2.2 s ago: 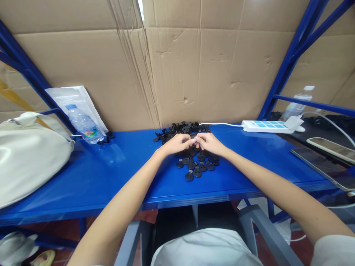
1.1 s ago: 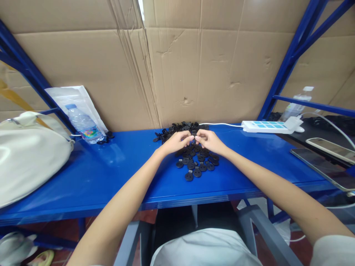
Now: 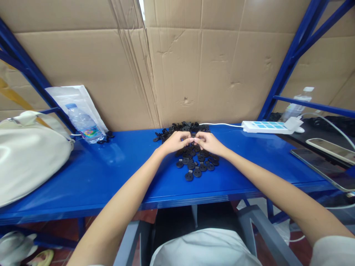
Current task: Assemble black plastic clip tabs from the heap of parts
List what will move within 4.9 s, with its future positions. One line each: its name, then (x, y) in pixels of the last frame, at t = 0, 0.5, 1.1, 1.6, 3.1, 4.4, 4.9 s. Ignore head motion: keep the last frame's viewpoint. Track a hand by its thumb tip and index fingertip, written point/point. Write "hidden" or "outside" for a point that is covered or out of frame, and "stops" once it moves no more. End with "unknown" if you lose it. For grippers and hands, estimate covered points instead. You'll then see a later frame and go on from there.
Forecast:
left hand: (195, 140)/(189, 144) (195, 139)/(191, 143) (195, 140)/(191, 146) (195, 138)/(190, 144) (195, 137)/(192, 140) (188, 138)/(189, 140) (188, 139)/(189, 140)

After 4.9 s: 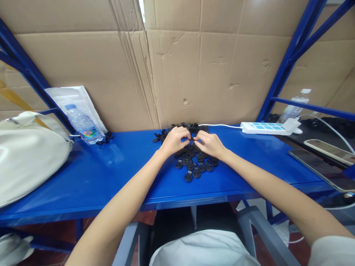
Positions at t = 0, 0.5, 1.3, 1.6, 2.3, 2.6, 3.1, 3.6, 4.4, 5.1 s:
black plastic clip tab: (192, 139) (194, 138) (190, 138) (191, 139) (206, 132) hidden hidden hidden hidden hidden
black plastic clip tab: hidden hidden hidden hidden hidden hidden (209, 135) (196, 136) stops
left hand: (188, 140)/(189, 141) (189, 139)/(190, 141) (187, 140)/(186, 142) (185, 140)/(188, 141) (188, 139)/(190, 135) (187, 139)/(189, 137) (187, 140)/(188, 140) (195, 143)/(193, 139) (193, 137)/(191, 140) (194, 138)/(193, 140)
right hand: (196, 141)/(195, 142) (198, 140)/(194, 139) (194, 141)/(192, 139) (195, 142)/(194, 142) (206, 133)/(207, 130) (206, 140)/(206, 141) (209, 135)/(208, 133) (199, 136)/(197, 136) (192, 141)/(194, 139) (193, 142)/(200, 143)

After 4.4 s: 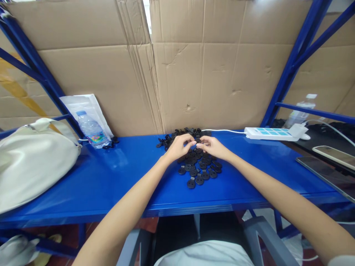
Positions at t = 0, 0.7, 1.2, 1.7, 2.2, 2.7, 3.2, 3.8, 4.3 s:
left hand: (196, 143)/(194, 145) (198, 143)/(196, 145) (196, 143)/(195, 143) (196, 144)/(195, 147) (196, 145)/(195, 146) (196, 145)/(195, 147) (197, 145)/(191, 152) (197, 146)/(194, 151) (194, 144)/(193, 148)
right hand: (195, 146)/(198, 144) (197, 147)/(204, 148) (196, 146)/(199, 142) (198, 143)/(200, 142) (197, 144)/(200, 144) (195, 150)/(200, 150) (193, 151)/(199, 152) (197, 143)/(200, 146) (197, 145)/(198, 144)

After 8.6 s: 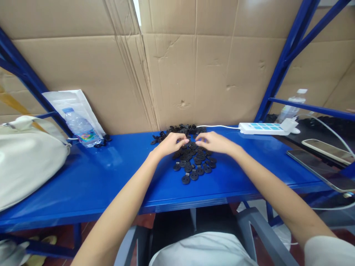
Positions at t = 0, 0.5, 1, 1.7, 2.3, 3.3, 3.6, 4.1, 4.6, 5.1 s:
black plastic clip tab: (189, 140) (191, 140) (190, 140) (183, 139) (186, 139) (207, 136) hidden hidden hidden hidden
black plastic clip tab: hidden hidden hidden hidden hidden hidden hidden (196, 136) (182, 127) (185, 131)
left hand: (190, 141)/(186, 145) (192, 142)/(188, 147) (191, 141)/(187, 146) (183, 140)/(178, 145) (186, 140)/(182, 145) (183, 143)/(184, 145) (184, 143)/(183, 146) (184, 144)/(184, 147) (183, 129)/(188, 135) (185, 129)/(189, 138)
right hand: (197, 143)/(196, 143) (291, 151)/(321, 149) (289, 162)/(319, 142) (184, 140)/(184, 143) (186, 142)/(188, 143) (208, 137)/(206, 134) (202, 141)/(200, 140) (198, 137)/(194, 137) (191, 135)/(186, 137) (190, 137)/(186, 139)

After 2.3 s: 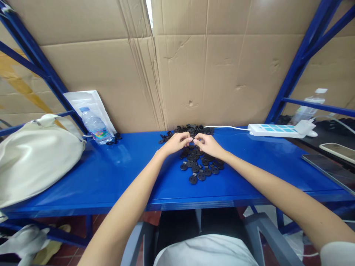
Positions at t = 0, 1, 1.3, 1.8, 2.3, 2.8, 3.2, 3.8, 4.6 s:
black plastic clip tab: (193, 138) (215, 136) hidden hidden hidden hidden hidden hidden hidden
black plastic clip tab: hidden hidden hidden (203, 136) (189, 127) (193, 131) (195, 131) stops
left hand: (194, 139)/(189, 144) (191, 142)/(190, 144) (191, 143)/(190, 145) (191, 143)/(191, 146) (191, 129)/(195, 134) (193, 129)/(196, 137) (196, 132)/(196, 141) (197, 134)/(196, 143) (196, 135)/(193, 140)
right hand: (193, 141)/(195, 143) (215, 138)/(213, 134) (209, 141)/(207, 140) (205, 137)/(201, 137) (199, 135)/(194, 137) (198, 136)/(193, 139) (196, 134)/(198, 137) (197, 135)/(201, 138) (196, 136)/(199, 135)

